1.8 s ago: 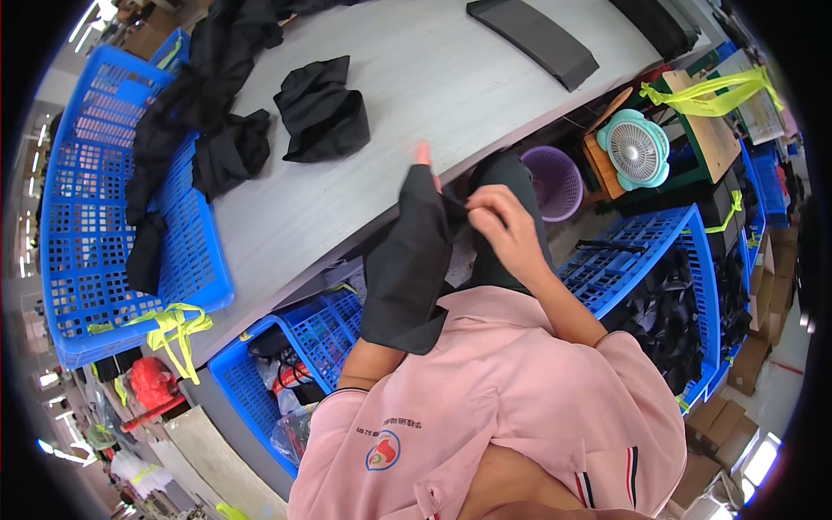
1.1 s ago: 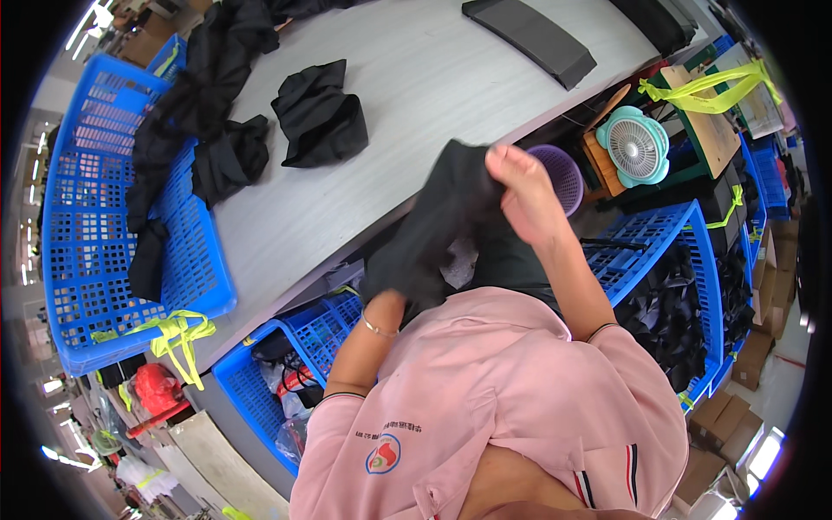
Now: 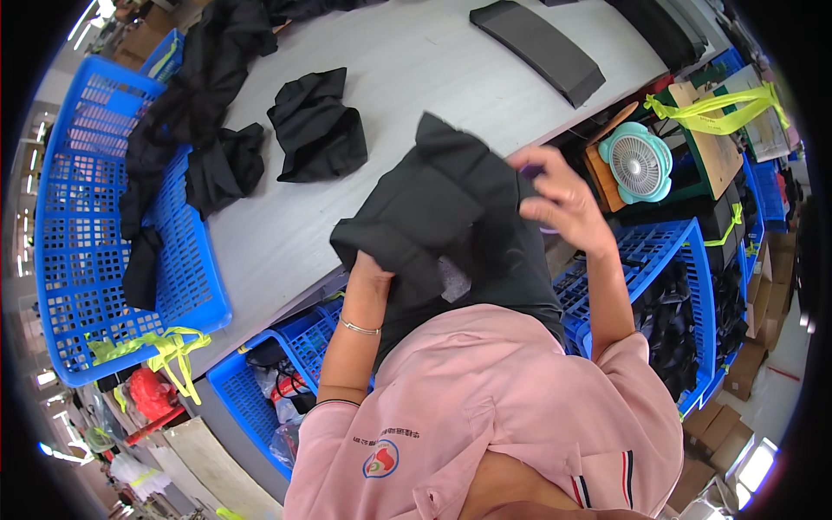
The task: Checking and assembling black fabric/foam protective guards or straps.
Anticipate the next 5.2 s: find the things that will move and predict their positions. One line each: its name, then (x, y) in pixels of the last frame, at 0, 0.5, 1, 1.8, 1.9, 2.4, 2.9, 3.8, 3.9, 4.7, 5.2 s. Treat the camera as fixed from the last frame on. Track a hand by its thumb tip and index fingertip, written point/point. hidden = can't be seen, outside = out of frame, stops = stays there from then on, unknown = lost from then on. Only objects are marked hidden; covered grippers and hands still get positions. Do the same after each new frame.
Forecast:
black fabric sleeve with strap loop: (426, 208) (443, 129) (456, 124) (407, 107) (409, 107) (413, 102) (405, 101) stops
gray and black foam insert: (541, 49) (541, 49) (541, 49) (541, 49) (541, 49) (541, 49) (541, 49) (542, 53) (542, 54) (515, 247) (479, 234)
left hand: (378, 212)/(403, 189) (384, 188)/(387, 175) (427, 140)/(447, 137) (398, 153)/(388, 153) (405, 154)/(392, 154) (392, 163)/(373, 145) (399, 183)/(371, 167) (476, 246)/(471, 233) (481, 248)/(478, 235) (508, 235)/(540, 230) (504, 245)/(507, 236)
right hand: (521, 211)/(535, 199) (523, 163)/(520, 157) (478, 175)/(483, 156) (470, 155)/(482, 141) (467, 157)/(483, 137) (471, 145)/(482, 124) (546, 86)/(552, 72) (555, 88)/(553, 83) (561, 89)/(560, 85) (532, 281)/(533, 288) (527, 275)/(536, 267)

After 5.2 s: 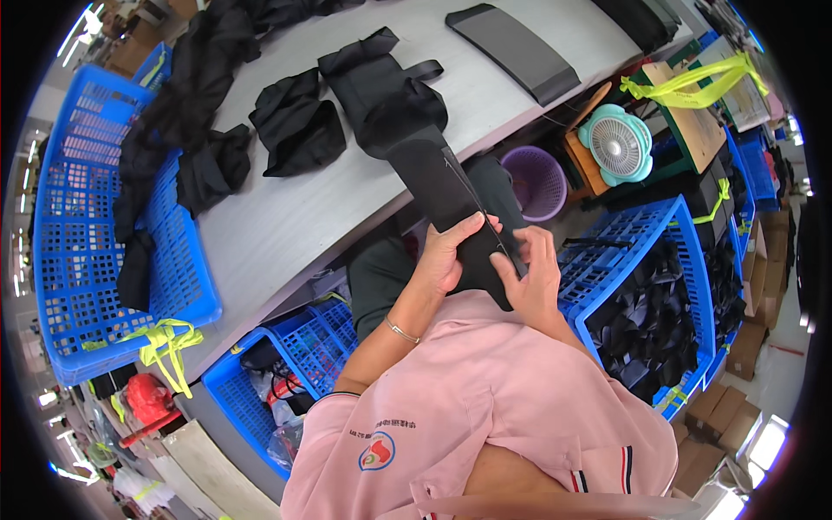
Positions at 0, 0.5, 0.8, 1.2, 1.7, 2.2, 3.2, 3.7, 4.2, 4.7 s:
black fabric sleeve with strap loop: (377, 91) (377, 91) (376, 85) (433, 104) (450, 126) (456, 131) (443, 138) (431, 135) (433, 130) (439, 141)
gray and black foam insert: (455, 211) (446, 192) (455, 177) hidden hidden hidden hidden hidden hidden hidden
left hand: (481, 220)/(484, 213) (470, 196)/(470, 190) (385, 151)/(374, 135) (450, 192)/(472, 174) (458, 226)/(421, 170) (444, 218)/(444, 168) (436, 227)/(413, 177) (403, 212)/(406, 195) (449, 215)/(454, 210) (415, 223)/(403, 214)
right hand: (506, 248)/(515, 241) (486, 234)/(479, 216) (484, 207)/(482, 185) (452, 178)/(447, 158) (478, 145)/(458, 138) (481, 154)/(461, 149) (471, 153)/(450, 144) (433, 190)/(425, 177) (426, 206)/(425, 184) (422, 207)/(430, 202)

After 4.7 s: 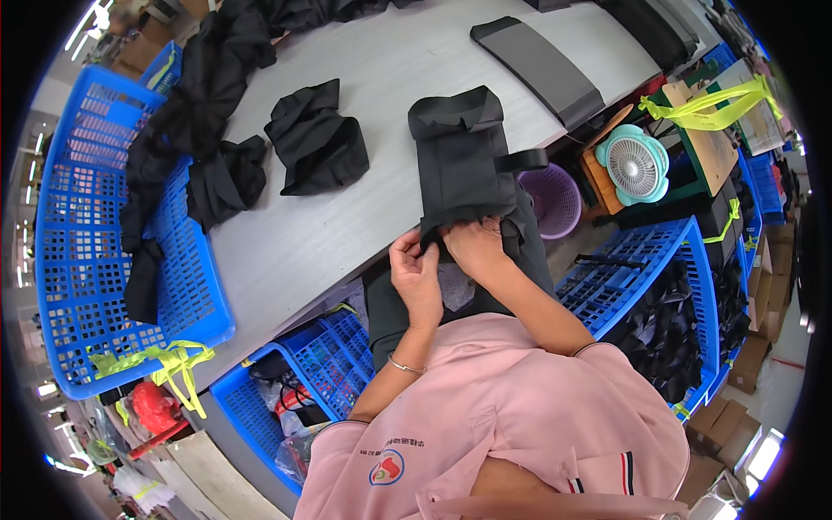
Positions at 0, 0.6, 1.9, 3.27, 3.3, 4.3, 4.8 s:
black fabric sleeve with strap loop: (463, 164) (461, 229) (718, 275) hidden hidden hidden hidden
black fabric sleeve with strap loop: (316, 139) (316, 139) (316, 139) (493, 225) (496, 229) (517, 200) (461, 198)
left hand: (436, 248)/(425, 239) (425, 232)/(432, 216) (457, 252)/(457, 238) (495, 302)/(504, 279) (501, 315)/(513, 288) (493, 249)/(454, 202) (402, 175)/(409, 170)
right hand: (442, 230)/(450, 224) (495, 283)/(494, 269) (722, 304)/(734, 310) (451, 156)/(447, 141) (451, 152)/(449, 139) (456, 209)/(453, 174) (436, 212)/(430, 206)

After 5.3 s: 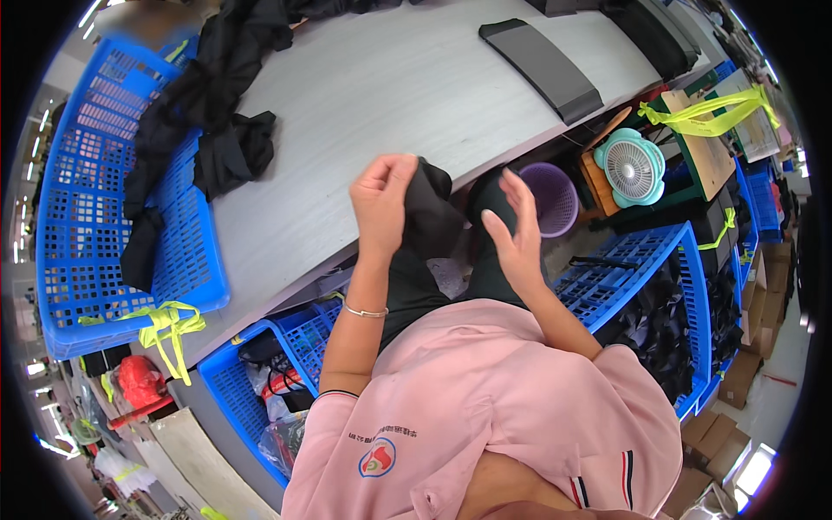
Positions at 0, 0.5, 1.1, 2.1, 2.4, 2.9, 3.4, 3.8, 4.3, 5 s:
black fabric sleeve with strap loop: (429, 208) (492, 284) (396, 260) (408, 226) (438, 249) (423, 247) (382, 208) (399, 146) (397, 123) (420, 118)
left hand: (409, 159)/(416, 166) (461, 262)/(475, 252) (389, 175)/(396, 153) (437, 229)/(431, 194) (441, 259)/(435, 227) (437, 255)/(434, 219) (364, 220)/(377, 209) (390, 191)/(381, 170) (383, 185)/(382, 172) (417, 145)/(430, 139)
right hand: (483, 218)/(503, 182) (450, 217)/(452, 217) (465, 231)/(460, 230) (470, 211)/(493, 167) (478, 201)/(478, 176) (468, 210)/(468, 194) (478, 221)/(485, 219) (460, 97)/(461, 106) (454, 53)/(454, 30) (479, 148)/(453, 143)

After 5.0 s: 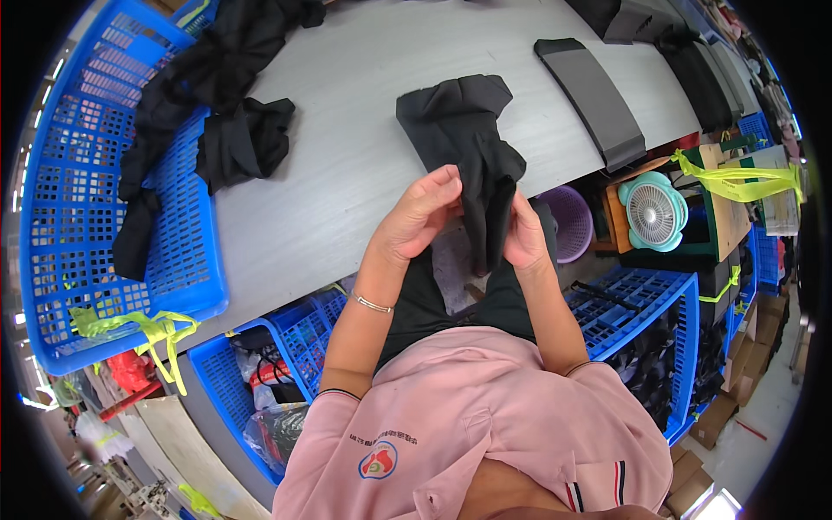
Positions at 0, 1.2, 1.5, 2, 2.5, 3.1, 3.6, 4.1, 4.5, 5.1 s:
black fabric sleeve with strap loop: (465, 149) (467, 133) (461, 131) (461, 131) (461, 131) (461, 131) (461, 131) (465, 121) (495, 170) (525, 197)
gray and black foam insert: (594, 100) (594, 100) (594, 100) (603, 90) (579, 183) (525, 278) (489, 269) (494, 254) hidden hidden
left hand: (456, 179)/(468, 171) (415, 185)/(403, 185) (419, 188)/(402, 185) (544, 398)/(554, 401) (533, 345)/(544, 346) (530, 288)/(549, 258) (507, 288)/(514, 265) (430, 198)/(445, 169) (498, 277)/(522, 261) (495, 266)/(492, 228)
right hand: (517, 184)/(489, 170) (509, 163)/(518, 152) (571, 129)/(585, 118) (621, 118)/(624, 123) (572, 239)/(577, 233) (542, 337)/(538, 335) (512, 318)/(531, 277) (513, 279)/(519, 249) (495, 222)/(497, 196) (539, 211)/(514, 198)

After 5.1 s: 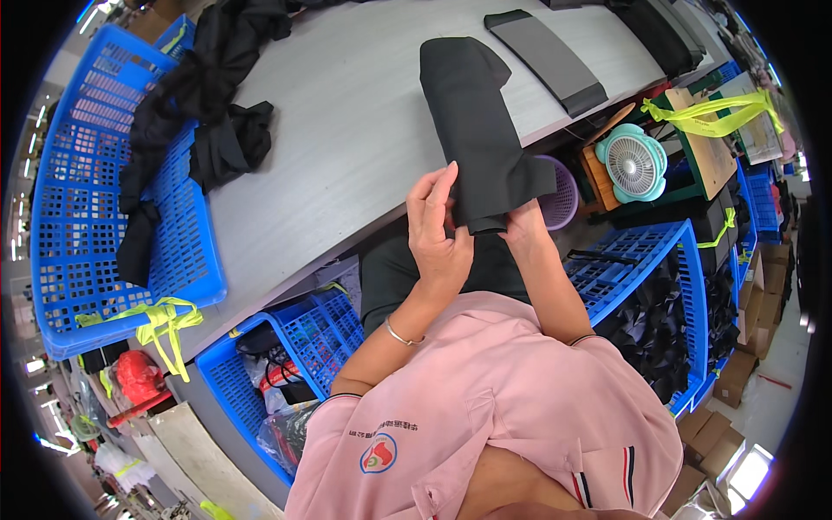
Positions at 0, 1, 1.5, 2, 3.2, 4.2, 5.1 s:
black fabric sleeve with strap loop: (478, 136) (440, 126) (444, 126) (448, 141) (490, 225) hidden hidden
black fabric sleeve, crumpled: (231, 144) (231, 144) (231, 144) (231, 144) (231, 144) (231, 144) (397, 152)
left hand: (466, 209)/(453, 168) (417, 222)/(408, 192) (444, 221)/(447, 212) (445, 232)/(431, 214) (441, 224)/(454, 221) (273, 161)/(259, 157) (420, 185)/(423, 174)
right hand: (502, 156)/(478, 151) (453, 183)/(456, 154) (436, 215)/(431, 187) (437, 208)/(434, 190) (507, 211)/(492, 201) (597, 313)/(600, 307) (418, 207)/(410, 197)

